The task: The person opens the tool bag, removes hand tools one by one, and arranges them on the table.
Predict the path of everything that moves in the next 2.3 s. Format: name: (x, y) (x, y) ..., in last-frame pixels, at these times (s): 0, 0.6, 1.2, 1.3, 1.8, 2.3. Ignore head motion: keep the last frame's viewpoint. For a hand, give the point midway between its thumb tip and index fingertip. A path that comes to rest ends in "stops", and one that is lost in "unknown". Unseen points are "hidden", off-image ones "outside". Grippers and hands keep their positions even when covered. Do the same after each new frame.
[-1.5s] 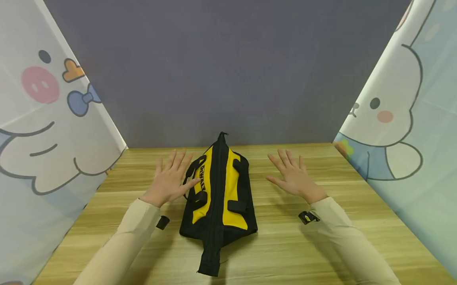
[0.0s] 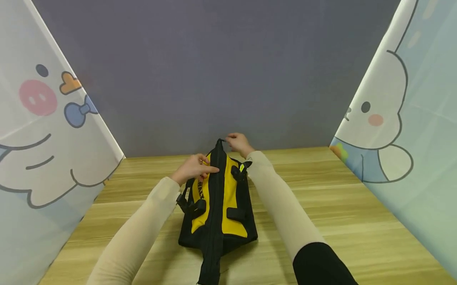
right hand: (225, 137) (219, 141) (219, 140) (219, 141) (217, 148) (217, 153)

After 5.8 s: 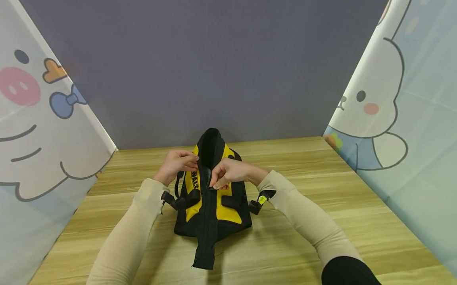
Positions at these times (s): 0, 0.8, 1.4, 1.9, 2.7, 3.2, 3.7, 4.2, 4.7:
left hand: (195, 158) (189, 158) (184, 157) (186, 158) (194, 184) (187, 187) (176, 192) (165, 195) (155, 193)
right hand: (211, 191) (212, 214) (210, 243) (209, 253) (216, 191) (220, 190) (241, 198) (249, 202) (254, 206)

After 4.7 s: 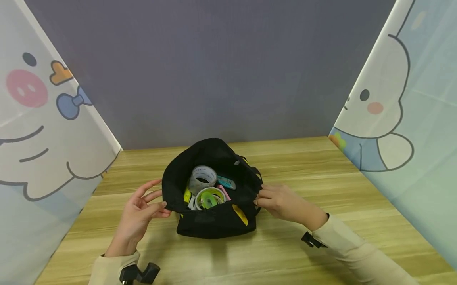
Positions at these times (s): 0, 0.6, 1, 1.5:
left hand: (159, 195) (166, 191) stops
right hand: (257, 207) (249, 201) (240, 189) (216, 168)

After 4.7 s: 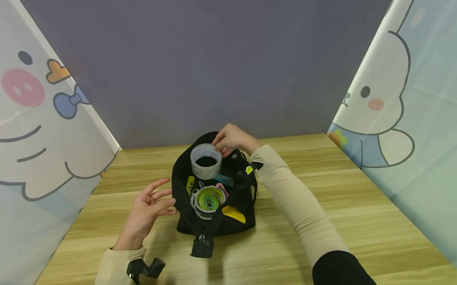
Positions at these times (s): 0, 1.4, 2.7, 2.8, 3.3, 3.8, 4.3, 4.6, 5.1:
wide clear tape roll: (206, 162) (245, 130) (262, 148) (262, 150) (262, 153) stops
right hand: (212, 148) (259, 120) (277, 143) (277, 145) (277, 150) (278, 138) (251, 124) (233, 124) (210, 136)

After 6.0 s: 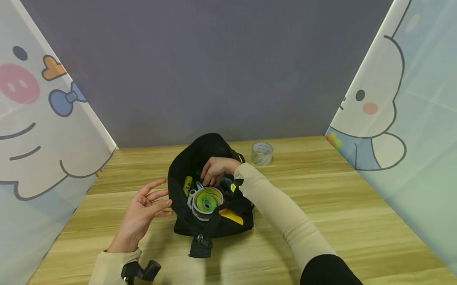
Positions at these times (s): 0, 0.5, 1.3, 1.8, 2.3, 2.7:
white tape roll with yellow core: (208, 200) (207, 200) (205, 197) (202, 190) (202, 180) (204, 168)
right hand: (199, 184) (205, 193) (204, 189) (202, 181) (202, 169) (207, 157)

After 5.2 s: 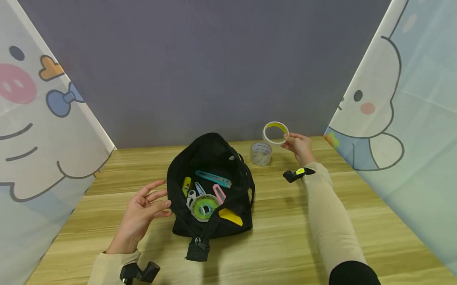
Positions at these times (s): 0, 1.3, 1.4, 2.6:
white tape roll with yellow core: (276, 133) (282, 155) stops
right hand: (287, 134) (291, 157) (291, 157) (226, 126)

